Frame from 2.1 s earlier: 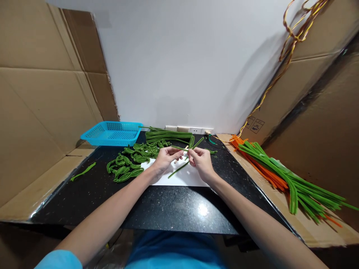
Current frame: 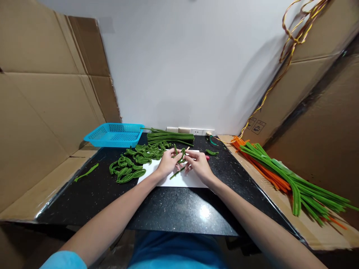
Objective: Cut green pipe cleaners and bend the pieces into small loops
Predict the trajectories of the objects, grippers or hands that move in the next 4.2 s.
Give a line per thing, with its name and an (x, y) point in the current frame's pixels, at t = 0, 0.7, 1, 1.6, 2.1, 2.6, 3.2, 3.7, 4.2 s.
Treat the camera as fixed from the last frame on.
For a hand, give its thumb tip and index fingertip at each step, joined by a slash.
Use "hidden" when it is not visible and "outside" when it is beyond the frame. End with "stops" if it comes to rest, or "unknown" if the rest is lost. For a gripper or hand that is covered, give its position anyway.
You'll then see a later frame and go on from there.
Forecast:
left hand: (186, 153)/(183, 154) (186, 154)/(182, 154) (187, 155)/(184, 156) (190, 156)/(185, 161) (188, 157)/(185, 160) (187, 155)/(186, 155) (187, 158)/(185, 159) (187, 160)/(185, 161) (186, 163)/(185, 163)
right hand: (182, 155)/(179, 151) (183, 156)/(182, 150) (184, 156)/(184, 149) (186, 153)/(186, 152) (189, 151)/(186, 152) (185, 156)/(184, 155) (187, 158)/(183, 155) (187, 159)/(183, 158) (187, 162)/(182, 158)

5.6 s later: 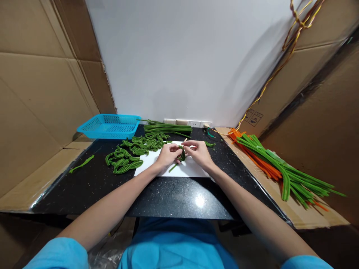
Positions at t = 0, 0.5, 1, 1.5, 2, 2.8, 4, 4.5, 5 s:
dark green pipe cleaner: (183, 153) (183, 151) (183, 151) (185, 150) (185, 151) (183, 151) (182, 149) (182, 150) (184, 145)
left hand: (186, 149)/(183, 151) (184, 147)/(182, 149) (185, 148)/(181, 150) (186, 149)/(184, 149) (183, 145)/(182, 145) (183, 144)/(182, 145) (181, 141)/(180, 143) stops
right hand: (184, 148)/(181, 146) (182, 146)/(182, 146) (181, 145)/(180, 147) (183, 143)/(183, 147) (182, 144)/(184, 148) (182, 145)/(182, 148) (180, 148)/(177, 144) (180, 147)/(178, 145) (185, 142)/(186, 141)

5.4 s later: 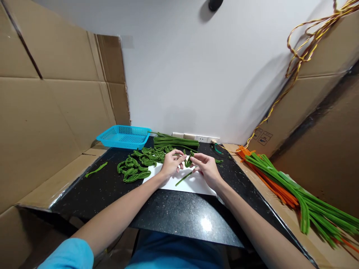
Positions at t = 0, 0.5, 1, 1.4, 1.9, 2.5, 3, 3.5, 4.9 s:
left hand: (189, 155)/(184, 156) (190, 156)/(188, 158) (187, 153)/(189, 159) (189, 156)/(189, 157) (193, 161)/(193, 169) (196, 164)/(195, 169) (197, 168)/(197, 167) (193, 169)/(194, 167) (193, 161)/(191, 163)

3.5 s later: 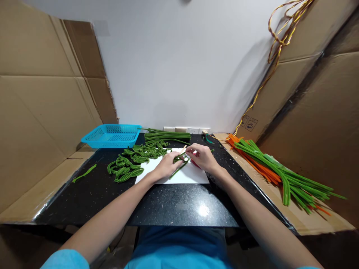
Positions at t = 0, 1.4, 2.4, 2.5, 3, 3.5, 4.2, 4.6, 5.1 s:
left hand: (185, 161)/(186, 159) (185, 153)/(183, 156) (183, 151)/(180, 154) (183, 151)/(181, 154) (183, 150)/(180, 152) (184, 150)/(182, 152) (184, 151)/(183, 153) stops
right hand: (187, 152)/(186, 154) (184, 155)/(181, 152) (180, 155)/(182, 155) (180, 155)/(182, 155) (184, 152)/(183, 151) (186, 154)/(184, 154) (186, 154)/(181, 148) (185, 154)/(182, 148) (185, 155)/(182, 155)

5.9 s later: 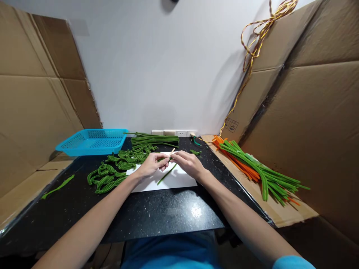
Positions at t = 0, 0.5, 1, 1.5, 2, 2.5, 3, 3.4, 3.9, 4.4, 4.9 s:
left hand: (172, 159)/(170, 166) (171, 161)/(170, 165) (171, 158)/(172, 160) (171, 160)/(171, 163) (170, 155)/(169, 159) stops
right hand: (172, 161)/(170, 159) (171, 160)/(168, 163) (174, 158)/(170, 156) (173, 158)/(169, 158) (173, 157)/(169, 154) (175, 159)/(169, 158) (169, 157)/(171, 162) (169, 155)/(172, 159) (172, 159)/(168, 156) (171, 155)/(170, 160) (169, 154)/(172, 161)

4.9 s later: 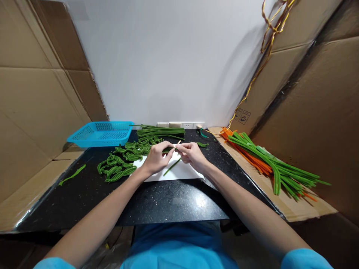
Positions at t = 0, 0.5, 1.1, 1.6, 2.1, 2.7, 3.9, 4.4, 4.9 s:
dark green pipe cleaner: (169, 149) (170, 150) (167, 148) (168, 150) (167, 148) (167, 147) (175, 149) (178, 149) (178, 147)
left hand: (176, 151)/(177, 150) (174, 147)/(170, 153) (177, 149)/(175, 151) (175, 150)/(176, 148) (176, 148)/(173, 153) (177, 148)/(175, 149) (181, 150)/(178, 161) (183, 154)/(182, 163) (181, 154)/(183, 159)
right hand: (175, 146)/(178, 153) (178, 153)/(174, 150) (177, 151)/(177, 155) (176, 147)/(179, 152) (178, 152)/(175, 150) (176, 148)/(176, 155) (178, 143)/(182, 154) (176, 146)/(186, 156) (176, 148)/(181, 154)

